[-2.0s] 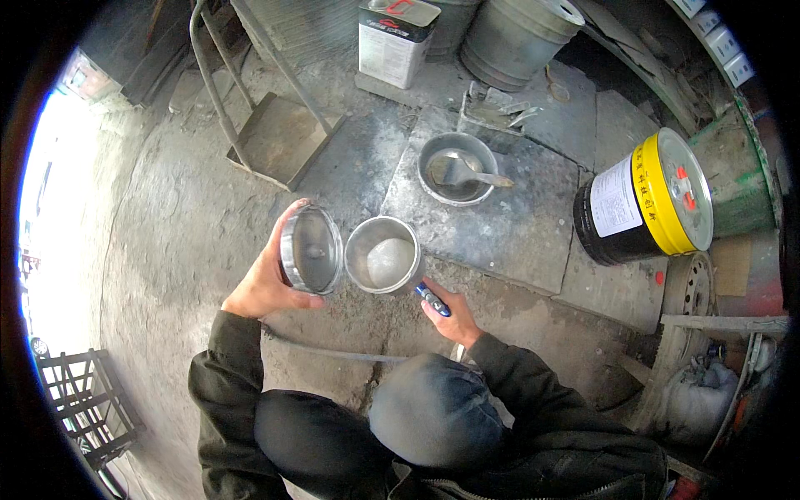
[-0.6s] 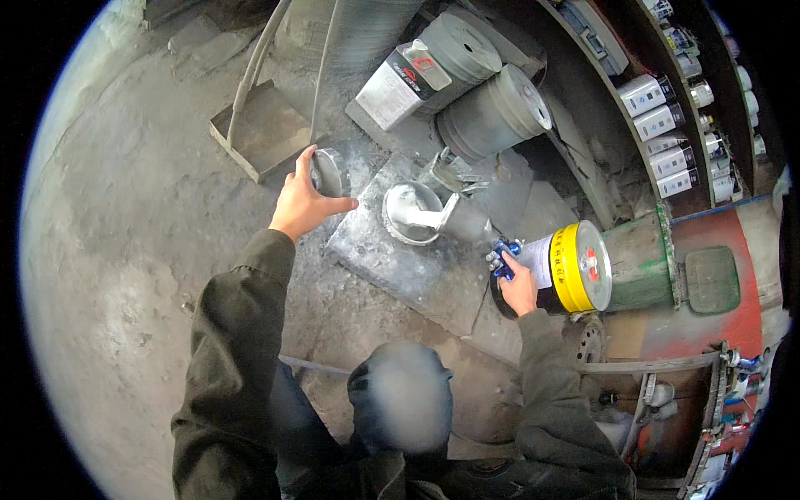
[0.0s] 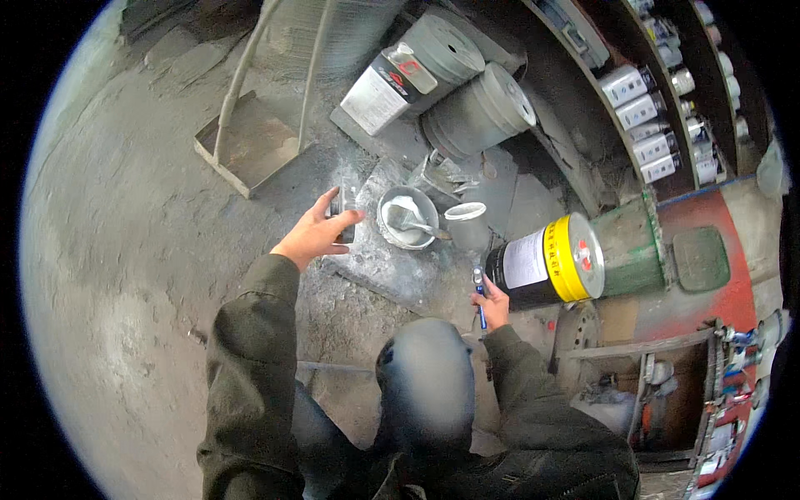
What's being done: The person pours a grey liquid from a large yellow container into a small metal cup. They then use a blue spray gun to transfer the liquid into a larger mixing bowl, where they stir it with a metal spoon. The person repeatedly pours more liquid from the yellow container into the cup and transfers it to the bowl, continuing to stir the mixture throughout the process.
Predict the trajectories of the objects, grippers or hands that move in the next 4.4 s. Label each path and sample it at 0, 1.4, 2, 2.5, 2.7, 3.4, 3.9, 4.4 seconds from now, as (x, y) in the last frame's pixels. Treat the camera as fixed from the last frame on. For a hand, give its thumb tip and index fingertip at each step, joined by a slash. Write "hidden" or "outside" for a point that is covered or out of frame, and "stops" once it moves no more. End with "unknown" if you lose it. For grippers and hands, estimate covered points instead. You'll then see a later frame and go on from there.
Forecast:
round metal cup lid: (344, 215) (384, 210) (386, 206) (392, 202) stops
left hand: (359, 213)/(340, 193) (382, 203)/(367, 210) (390, 209)/(381, 195) (389, 208)/(390, 190) (382, 210)/(385, 193) (384, 216)/(395, 188) (382, 214)/(390, 189) (386, 217)/(392, 193)
right hand: (472, 296)/(481, 276) (430, 221)/(436, 223) (419, 226)/(418, 230) (417, 225)/(414, 228) (411, 235)/(414, 231) stops

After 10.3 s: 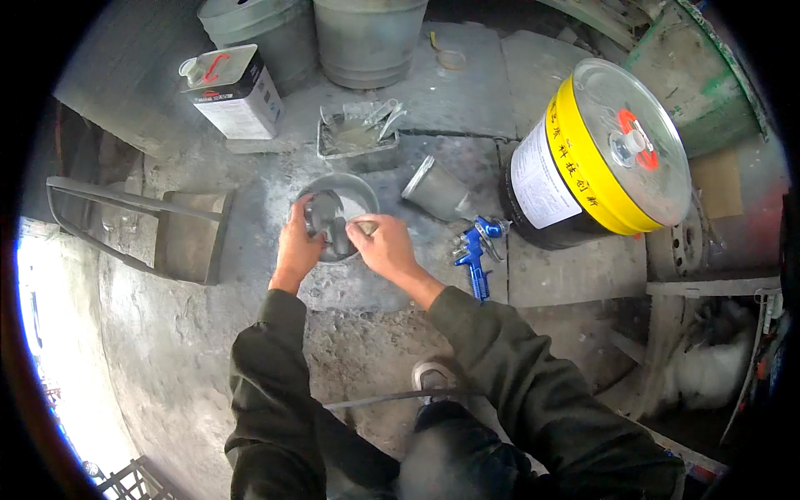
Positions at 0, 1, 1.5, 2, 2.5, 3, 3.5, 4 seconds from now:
round metal cup lid: (322, 211) (331, 204) (332, 205) (325, 213) (338, 216) (332, 218) (334, 222) (323, 220)
paintbrush with wooden handle: (350, 230) (347, 224) (350, 222) (340, 224) (361, 215) (351, 225) (368, 212) (355, 218)
left hand: (322, 240)/(313, 199) (327, 231)/(323, 190) (326, 223)/(322, 188) (317, 228)/(315, 199) (312, 234)/(313, 202) (310, 237)/(308, 206) (307, 232)/(304, 203) (312, 233)/(297, 206)
right hand: (347, 231)/(352, 227) (351, 235)/(354, 227) (354, 243)/(356, 232) (344, 250)/(348, 237) (362, 213)/(358, 212) (348, 231)/(349, 225) (371, 216)/(370, 219) (361, 217)/(365, 217)

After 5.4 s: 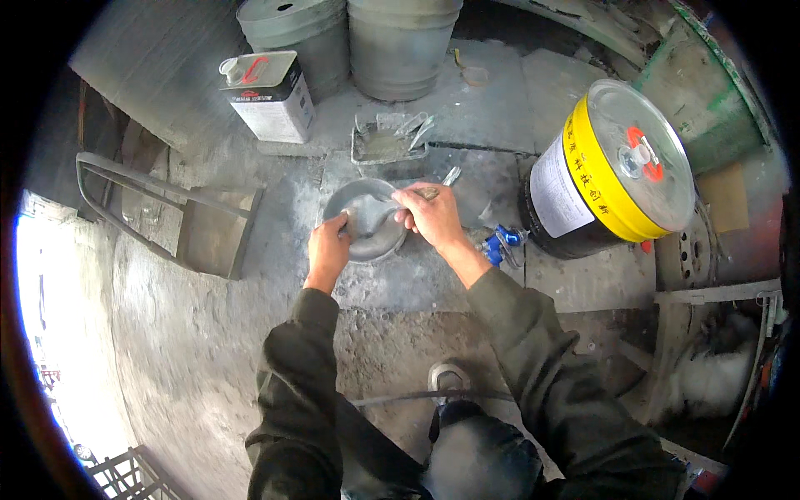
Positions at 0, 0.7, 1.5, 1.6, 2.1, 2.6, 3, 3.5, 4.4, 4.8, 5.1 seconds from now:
paintbrush with wooden handle: (388, 205) (399, 211) (406, 212) (406, 209) (385, 231) (377, 231) (379, 228) (378, 227) (389, 218) (414, 197) (422, 208)
left hand: (352, 233)/(351, 210) (352, 219)/(342, 211) (349, 215)/(341, 201) (351, 220)/(348, 207) (348, 230)/(343, 204) (349, 221)/(344, 192) (351, 221)/(342, 188) (356, 223)/(351, 190) (342, 232)/(354, 195) (335, 222)/(336, 195) (349, 228)/(346, 212)
right hand: (409, 189)/(407, 196) (401, 209)/(403, 212) (411, 208)/(415, 210) (411, 205)/(414, 207) (386, 231)/(390, 230) (384, 241)/(387, 235) (383, 238)/(385, 232) (381, 239)/(384, 233) (390, 225)/(395, 218) (424, 200)/(422, 197) (440, 209)/(437, 206)

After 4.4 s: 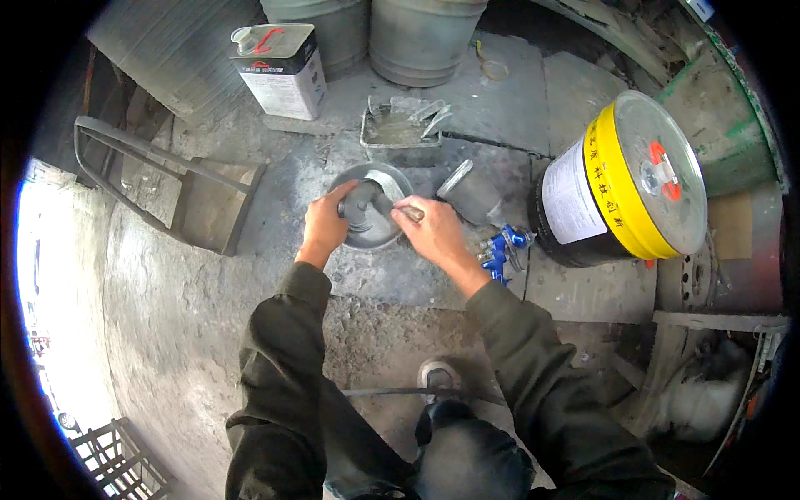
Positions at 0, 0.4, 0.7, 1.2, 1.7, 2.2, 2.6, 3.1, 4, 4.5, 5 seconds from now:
round metal cup lid: (360, 204) (351, 204) (367, 207) (377, 202) (361, 191) (359, 195) (357, 199) (358, 201) (361, 192) (323, 190) (338, 248)
paintbrush with wooden handle: (391, 206) (420, 188) (427, 200) (432, 201) (385, 214) (383, 216) (381, 217) (388, 213) (413, 194) (399, 220) (385, 226)
left hand: (342, 217)/(357, 180) (335, 206)/(338, 179) (348, 213)/(347, 197) (355, 213)/(348, 193) (351, 216)/(344, 185) (357, 213)/(351, 176) (351, 210)/(346, 177) (339, 210)/(344, 184) (341, 214)/(347, 178) (299, 218)/(276, 191) (312, 263)/(305, 251)
right hand: (393, 214)/(398, 207) (430, 191)/(428, 188) (446, 202)/(443, 198) (444, 208)/(443, 201) (388, 220)/(388, 214) (384, 226)/(388, 218) (381, 236)/(383, 228) (387, 231)/(389, 222) (421, 195)/(418, 190) (407, 235)/(405, 224) (458, 275)/(471, 248)

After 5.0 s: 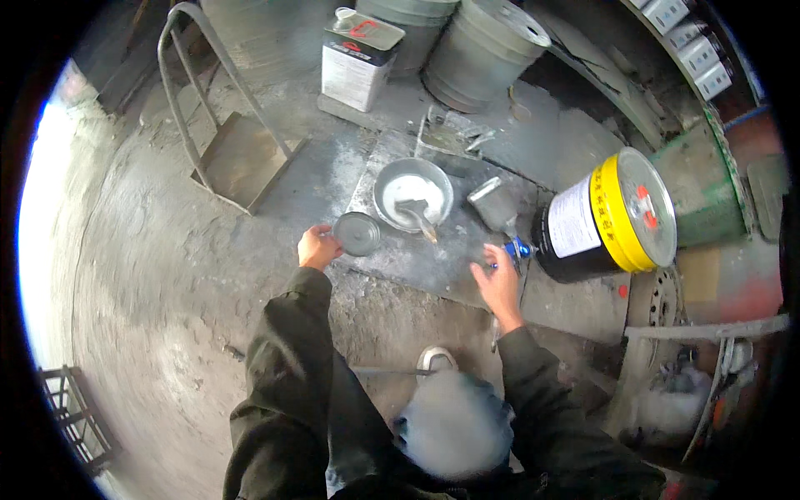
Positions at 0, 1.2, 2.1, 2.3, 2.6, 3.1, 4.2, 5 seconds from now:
blue spray gun with metal cup: (511, 239) (442, 160) (330, 181) (328, 177) (343, 171) (356, 180) (344, 180) (354, 181)
paintbrush with wooden handle: (419, 216) hidden (422, 203) (417, 196) (432, 193) (422, 192) (427, 189) (426, 177)
left hand: (336, 239)/(328, 227) (427, 238)/(418, 232) (347, 230)/(341, 224) (350, 230)/(341, 225) (368, 219)/(358, 220) (383, 221)/(375, 224) (372, 215)/(370, 220) (370, 228)/(359, 231)
right hand: (474, 269)/(489, 248) (418, 262)/(428, 239) (426, 213)/(430, 203) (422, 197)/(427, 196) (431, 201)/(435, 200) (433, 188)/(428, 193) (441, 185)/(435, 189) (451, 159)/(443, 170)

